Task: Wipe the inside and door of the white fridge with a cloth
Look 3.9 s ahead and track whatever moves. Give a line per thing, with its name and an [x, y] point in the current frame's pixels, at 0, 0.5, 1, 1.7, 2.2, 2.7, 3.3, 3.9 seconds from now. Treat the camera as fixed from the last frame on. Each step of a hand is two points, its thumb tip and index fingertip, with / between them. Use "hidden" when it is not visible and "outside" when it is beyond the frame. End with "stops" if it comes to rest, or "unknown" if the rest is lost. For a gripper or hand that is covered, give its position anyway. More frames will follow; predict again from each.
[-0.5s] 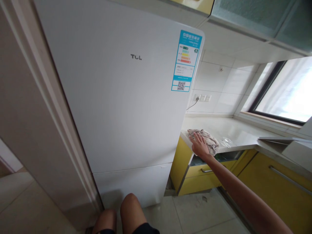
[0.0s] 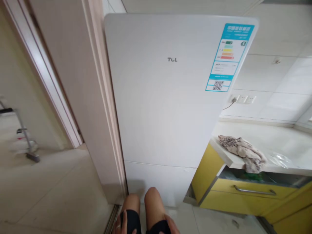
right hand: [161, 231]/[164, 211] [154, 231]/[158, 212] [154, 228]/[158, 206] [159, 225]/[165, 205] [159, 225]/[165, 205] [160, 223]/[166, 205] [160, 227]/[166, 208] [160, 229]/[164, 210]

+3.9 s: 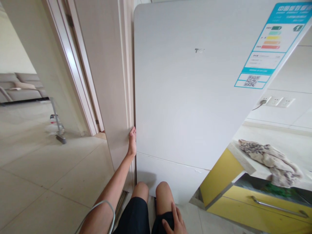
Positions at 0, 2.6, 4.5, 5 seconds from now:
cream and brown patterned cloth: [272, 161] [261, 172] hidden hidden
right hand: [166, 221]/[171, 205] [270, 183]/[272, 166] unknown

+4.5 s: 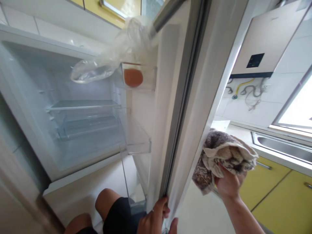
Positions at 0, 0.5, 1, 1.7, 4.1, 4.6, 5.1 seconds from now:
cream and brown patterned cloth: [224, 158] hidden hidden [139, 148] [127, 149] [138, 163] [168, 173]
white upper fridge door: hidden [179, 115] [179, 105] [170, 110] [181, 104] [173, 104] [166, 103]

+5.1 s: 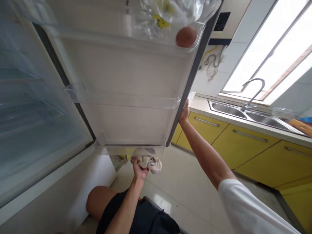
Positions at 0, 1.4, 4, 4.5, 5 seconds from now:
cream and brown patterned cloth: [147, 161] [174, 163] [152, 141] [157, 140] [138, 130]
white upper fridge door: [132, 75] [134, 77] [140, 75] [142, 76] [145, 76]
left hand: [141, 157]/[141, 156] [167, 152]/[170, 153] [157, 144]/[157, 144] [160, 140]/[162, 139] [134, 126]/[133, 123]

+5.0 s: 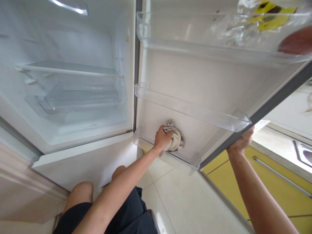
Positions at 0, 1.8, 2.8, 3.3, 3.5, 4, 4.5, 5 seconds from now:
cream and brown patterned cloth: [173, 136] [187, 148] [134, 113] [118, 131] [115, 136] [118, 139] [125, 143] [117, 141]
white upper fridge door: [200, 84] hidden [205, 84] [205, 90] [205, 88] [203, 83] stops
left hand: [170, 131]/[169, 128] [193, 151]/[195, 149] [126, 113]/[125, 105] [113, 129]/[107, 128] [110, 134]/[104, 134] [118, 140]/[111, 137] [123, 156]/[129, 143] [86, 148]/[122, 129]

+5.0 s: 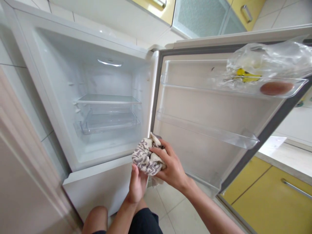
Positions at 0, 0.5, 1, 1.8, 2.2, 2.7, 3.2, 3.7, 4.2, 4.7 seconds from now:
cream and brown patterned cloth: [149, 157] [206, 151] [254, 151] [173, 125] [173, 119] [174, 120] [173, 123] [194, 128] [238, 142] [234, 122]
white upper fridge door: [214, 117] [214, 117] [205, 118] [211, 118] [211, 118] [211, 119] [212, 121] [208, 122] [203, 120] [204, 120]
left hand: [133, 161]/[149, 147] [153, 157]/[151, 153] [176, 170]/[177, 160] [173, 166]/[176, 169] [172, 166]/[175, 170] stops
right hand: [150, 168]/[148, 149] [205, 158]/[215, 142] [250, 154]/[274, 134] [159, 114]/[160, 110] [163, 107]/[168, 110] [165, 105]/[169, 106] [156, 118]/[164, 117] [185, 127]/[174, 109] [228, 134]/[212, 113] [238, 114]/[227, 106]

